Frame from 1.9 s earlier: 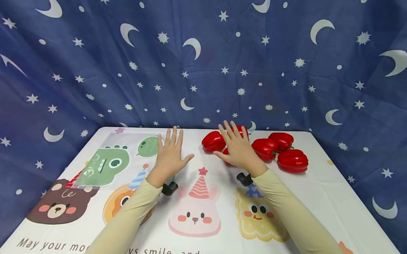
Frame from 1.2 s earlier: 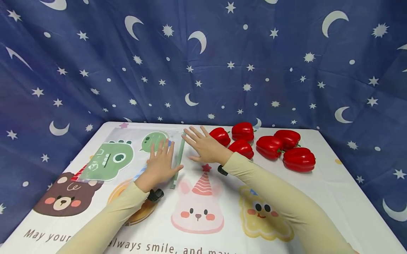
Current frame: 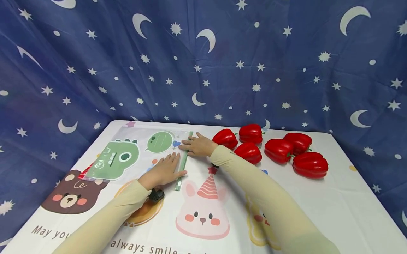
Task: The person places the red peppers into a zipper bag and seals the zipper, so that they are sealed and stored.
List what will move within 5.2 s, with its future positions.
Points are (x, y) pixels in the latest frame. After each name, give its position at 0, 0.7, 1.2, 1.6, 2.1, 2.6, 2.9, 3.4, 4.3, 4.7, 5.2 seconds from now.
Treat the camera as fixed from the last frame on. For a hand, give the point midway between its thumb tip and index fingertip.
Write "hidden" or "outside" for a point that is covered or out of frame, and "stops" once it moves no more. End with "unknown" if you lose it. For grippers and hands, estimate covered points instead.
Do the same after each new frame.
clear zipper bag with green dinosaur print: (137, 157) (137, 157) (137, 158) (136, 159) (139, 158) (139, 159) (140, 161) (137, 169) stops
left hand: (182, 163) (179, 161) (178, 164) (176, 150) (173, 149) (174, 146) (175, 144) (175, 147) (173, 149) stops
right hand: (183, 150) (180, 151) (181, 147) (177, 143) (184, 135) (184, 133) (184, 133) (182, 133) (214, 132) (241, 142) (252, 152)

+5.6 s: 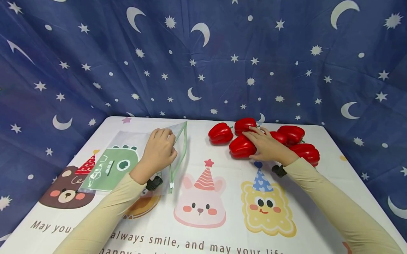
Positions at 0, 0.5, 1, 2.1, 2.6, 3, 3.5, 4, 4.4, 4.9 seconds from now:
clear zipper bag with green dinosaur print: (133, 160) (133, 160) (133, 160) (136, 158) (140, 155) (140, 157) (139, 161) (137, 161) stops
red bell pepper: (242, 147) (243, 148) (239, 145) (191, 140) (194, 140) (189, 143) (183, 148) (179, 151) stops
right hand: (246, 146) (246, 148) (241, 145) (194, 139) (196, 139) (192, 141) (185, 146) (185, 148) (190, 146) (202, 135)

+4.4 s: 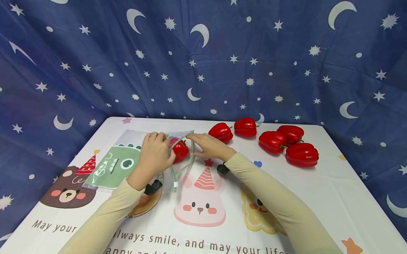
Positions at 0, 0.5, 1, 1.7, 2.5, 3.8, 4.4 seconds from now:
red bell pepper: (221, 133) (221, 133) (221, 133) (220, 134) (220, 135) (194, 144) (185, 145)
right hand: (189, 146) (202, 135) (222, 129) (224, 132) (223, 134) (199, 143) (190, 144)

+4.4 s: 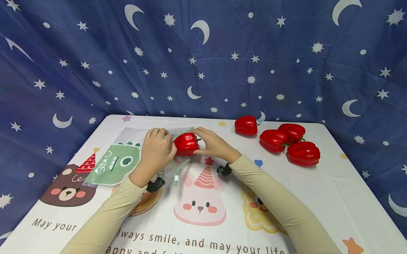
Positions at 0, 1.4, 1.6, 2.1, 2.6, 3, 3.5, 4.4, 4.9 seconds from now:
red bell pepper: (186, 144) (179, 153) stops
right hand: (191, 142) (185, 150) (185, 148) (189, 149) (197, 141) (222, 136) (263, 138) (308, 140) (309, 148)

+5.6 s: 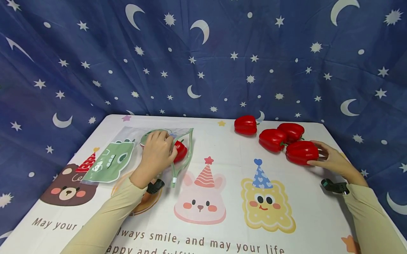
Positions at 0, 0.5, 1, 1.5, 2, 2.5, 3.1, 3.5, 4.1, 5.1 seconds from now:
red bell pepper: (302, 153) (302, 154) (301, 154) (297, 145) (265, 135) (233, 140) (206, 144) (196, 145) (190, 145) (182, 149)
right hand: (307, 152) (308, 154) (308, 155) (305, 147) (272, 135) (240, 139) (211, 143) (203, 144) (197, 144) (188, 147)

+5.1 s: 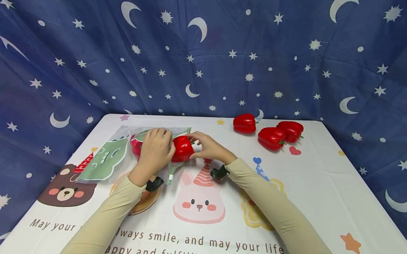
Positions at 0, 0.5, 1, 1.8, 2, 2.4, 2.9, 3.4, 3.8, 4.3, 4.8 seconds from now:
red bell pepper: (180, 149) (178, 151) (175, 151) (169, 150) stops
right hand: (187, 146) (185, 148) (184, 147) (180, 153) (181, 154) (190, 150) (221, 137) (263, 130) (278, 132) (279, 135) (279, 138)

